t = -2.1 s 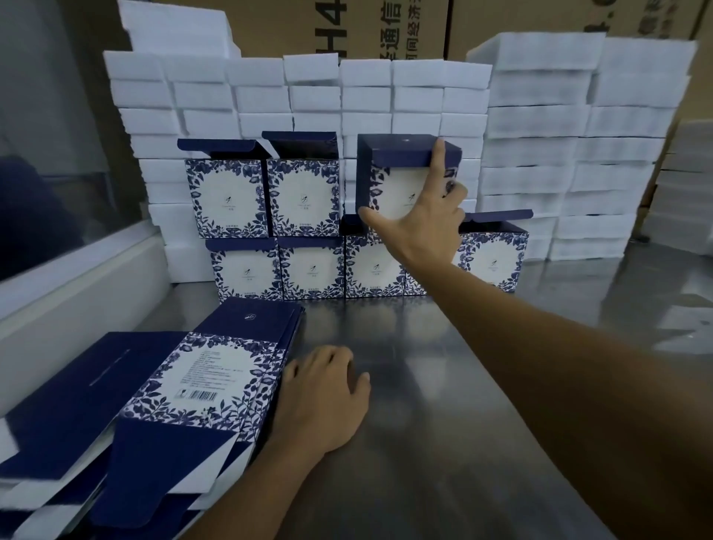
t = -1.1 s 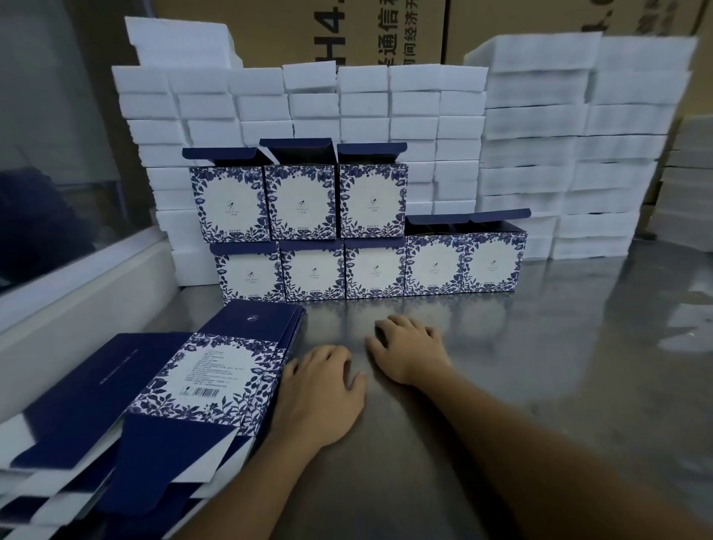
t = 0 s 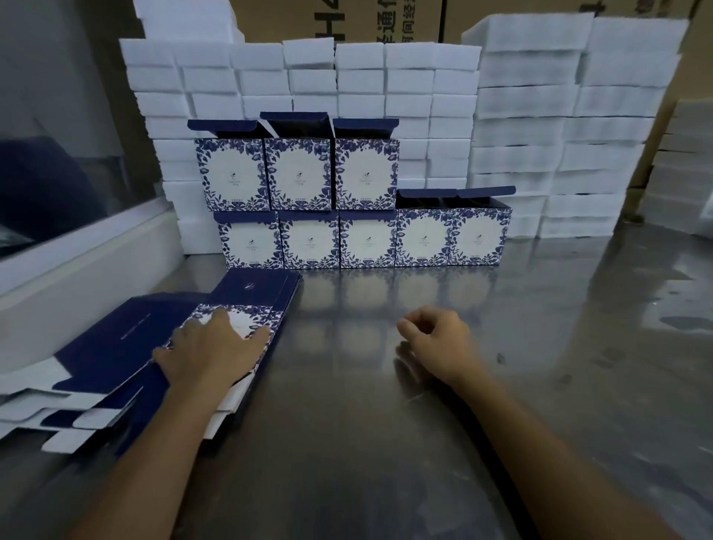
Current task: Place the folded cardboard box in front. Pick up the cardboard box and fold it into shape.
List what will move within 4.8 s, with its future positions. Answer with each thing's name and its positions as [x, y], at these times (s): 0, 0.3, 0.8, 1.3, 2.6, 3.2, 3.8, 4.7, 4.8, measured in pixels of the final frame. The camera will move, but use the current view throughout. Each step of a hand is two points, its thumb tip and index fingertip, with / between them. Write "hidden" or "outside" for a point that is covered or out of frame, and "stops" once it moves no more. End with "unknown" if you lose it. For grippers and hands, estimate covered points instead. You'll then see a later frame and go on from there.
navy and white floral cardboard box: [173, 336] [179, 333] [222, 270] [345, 294] [358, 275] [382, 307] [368, 296] [355, 290] [353, 290]
left hand: [262, 326]/[223, 318] [244, 330]/[229, 316] [302, 322]/[323, 269] [327, 297]/[298, 271] [370, 298]/[380, 284] [313, 349]/[345, 309] [344, 322]/[329, 282] [287, 289]/[303, 307] [285, 291]/[301, 304]
right hand: [400, 322]/[402, 333] [401, 324]/[403, 336] [384, 298]/[378, 312] [428, 293]/[415, 303] [356, 287]/[371, 256] [450, 311]/[438, 285] [386, 292]/[410, 245] [434, 279]/[431, 271] [429, 301]/[416, 272]

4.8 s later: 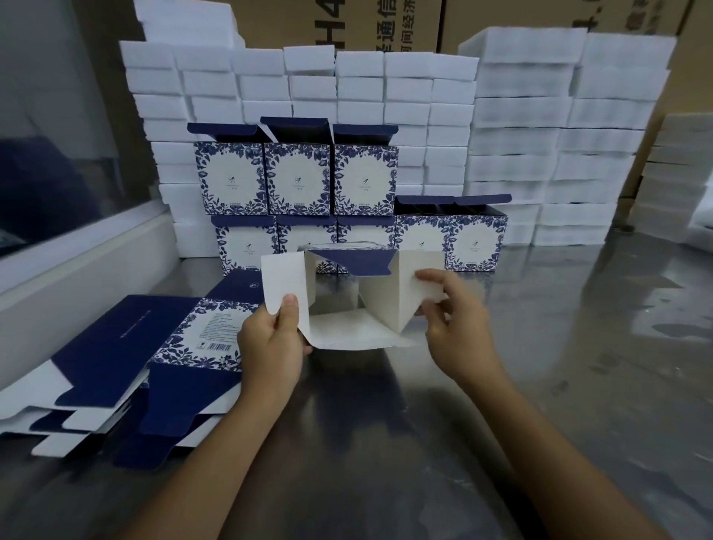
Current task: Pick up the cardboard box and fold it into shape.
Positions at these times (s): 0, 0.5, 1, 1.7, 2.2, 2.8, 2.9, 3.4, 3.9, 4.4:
navy and white floral cardboard box: [354, 295] [356, 296] [360, 290] [352, 281] [362, 288] [382, 301] [375, 301] [370, 303] [346, 301] [350, 310]
left hand: [284, 296]/[301, 309] [289, 296]/[301, 318] [319, 312]/[319, 339] [347, 327]/[353, 330] [347, 331]/[356, 332] [348, 341]/[334, 284] [346, 343]/[323, 260] [342, 315]/[323, 258] [341, 305]/[329, 288] [335, 290]/[328, 297]
right hand: [428, 307]/[415, 278] [383, 334]/[386, 305] [406, 297]/[418, 297] [365, 324]/[377, 366] [415, 293]/[419, 337] [434, 315]/[432, 265] [415, 314]/[407, 263] [430, 259]/[383, 266] [373, 325]/[383, 275] [375, 306]/[387, 308]

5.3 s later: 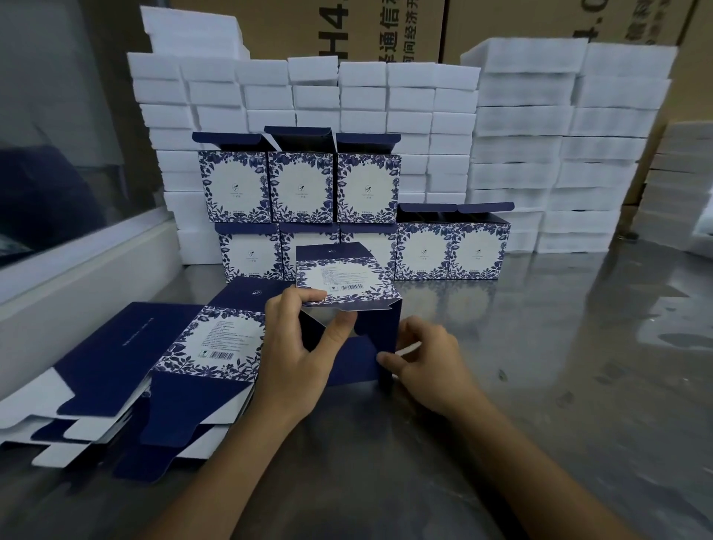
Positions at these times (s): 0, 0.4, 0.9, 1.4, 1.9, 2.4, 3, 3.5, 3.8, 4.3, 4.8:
navy and white floral cardboard box: [348, 314] [351, 317] [366, 325] [367, 324] [372, 319] [369, 312] [355, 310] [359, 310] [361, 311] [363, 310] [363, 302]
left hand: [347, 313]/[329, 296] [350, 321]/[329, 294] [337, 313]/[317, 318] [347, 328]/[314, 364] [340, 356]/[311, 385] [327, 318]/[322, 320] [334, 311]/[333, 294] [334, 312]/[333, 295] [334, 314]/[331, 291] [358, 347]/[313, 286] [358, 338]/[321, 297]
right hand: [380, 352]/[387, 342] [376, 320]/[407, 266] [406, 287]/[403, 308] [400, 290]/[401, 308] [413, 292]/[407, 303] [416, 294]/[402, 287] [373, 319]/[359, 299] [375, 307]/[369, 300] [391, 302]/[388, 296] [384, 327]/[400, 284] [380, 316]/[406, 300]

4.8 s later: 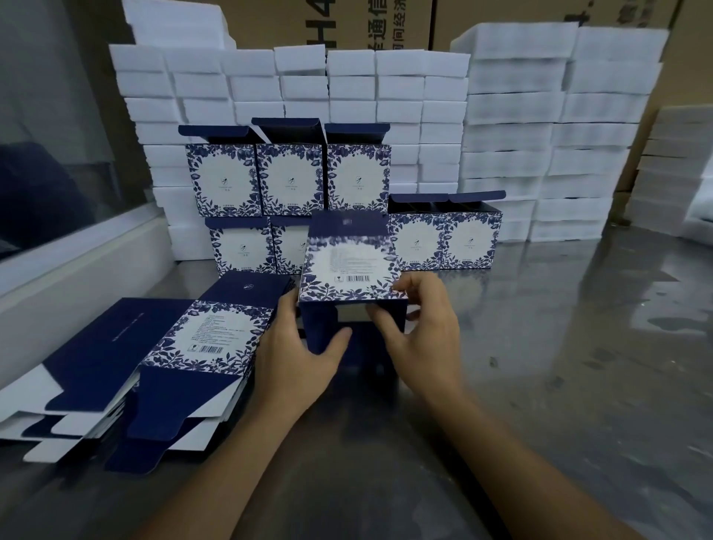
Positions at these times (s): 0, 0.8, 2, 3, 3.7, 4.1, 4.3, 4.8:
navy and white floral cardboard box: [352, 293] [339, 290] [360, 308] [343, 300] [350, 305] [357, 310] [363, 307] [360, 319]
left hand: [349, 329]/[311, 288] [350, 322]/[306, 288] [373, 366]/[333, 296] [366, 354]/[315, 292] [336, 315]/[310, 275] [297, 286]/[323, 304] [295, 276]/[314, 289] [305, 313]/[305, 316]
right hand: [369, 306]/[395, 289] [377, 299]/[383, 282] [424, 290]/[424, 335] [375, 299]/[382, 342] [402, 271]/[387, 289] [414, 261]/[386, 272] [424, 258]/[392, 274] [405, 267]/[394, 282]

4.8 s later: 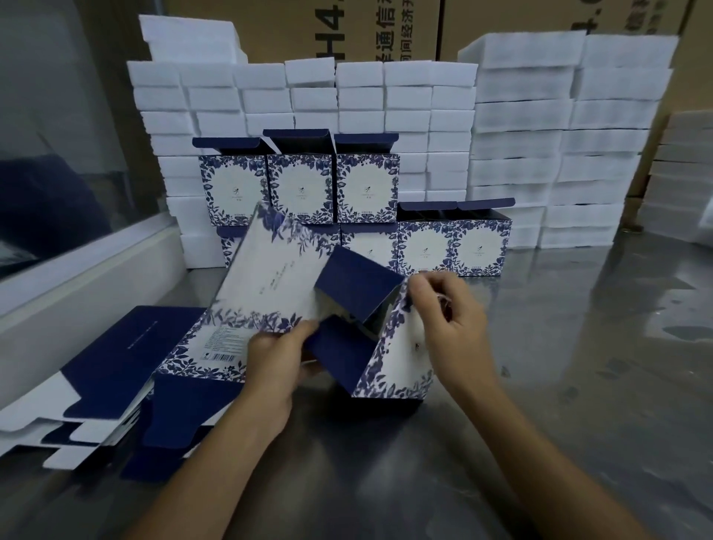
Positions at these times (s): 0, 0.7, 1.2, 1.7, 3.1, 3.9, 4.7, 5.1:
navy and white floral cardboard box: [371, 328] [365, 310] [374, 303] [366, 313] [365, 326] stops
left hand: [315, 322]/[315, 325] [327, 322]/[338, 345] [358, 325]/[351, 340] [295, 297]/[324, 303] [321, 301]/[327, 296] [341, 308]/[343, 286] [333, 306]/[337, 286] [325, 305]/[330, 285]
right hand: [416, 277]/[405, 291] [358, 320]/[429, 268] [373, 308]/[435, 269] [419, 274]/[408, 291] [411, 282]/[401, 279] [359, 309]/[352, 294] [394, 295]/[389, 291] [425, 284]/[411, 284]

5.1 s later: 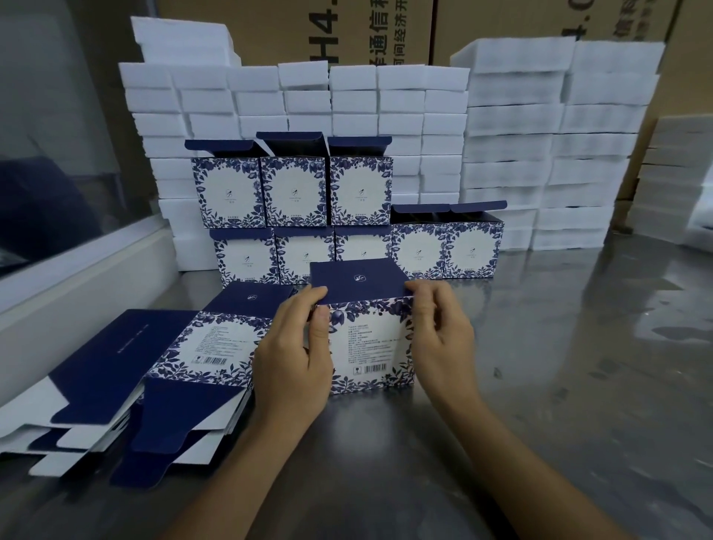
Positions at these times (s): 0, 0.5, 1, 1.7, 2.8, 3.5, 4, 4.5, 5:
navy and white floral cardboard box: [363, 327] [351, 328] [345, 331] [367, 335] [361, 328] [360, 326] [378, 305] [446, 208] [442, 159]
left hand: [318, 308]/[323, 288] [346, 317]/[288, 267] [290, 307]/[273, 278] [331, 306]/[321, 272] [332, 306]/[334, 296] [323, 312]/[325, 288] [363, 332]/[356, 281] [352, 341]/[343, 329] [355, 327]/[345, 314]
right hand: [417, 287]/[403, 286] [380, 320]/[398, 291] [362, 331]/[419, 262] [392, 289]/[408, 254] [373, 307]/[372, 293] [408, 300]/[401, 285] [345, 342]/[426, 267] [411, 227]/[498, 178] [408, 171]/[474, 135]

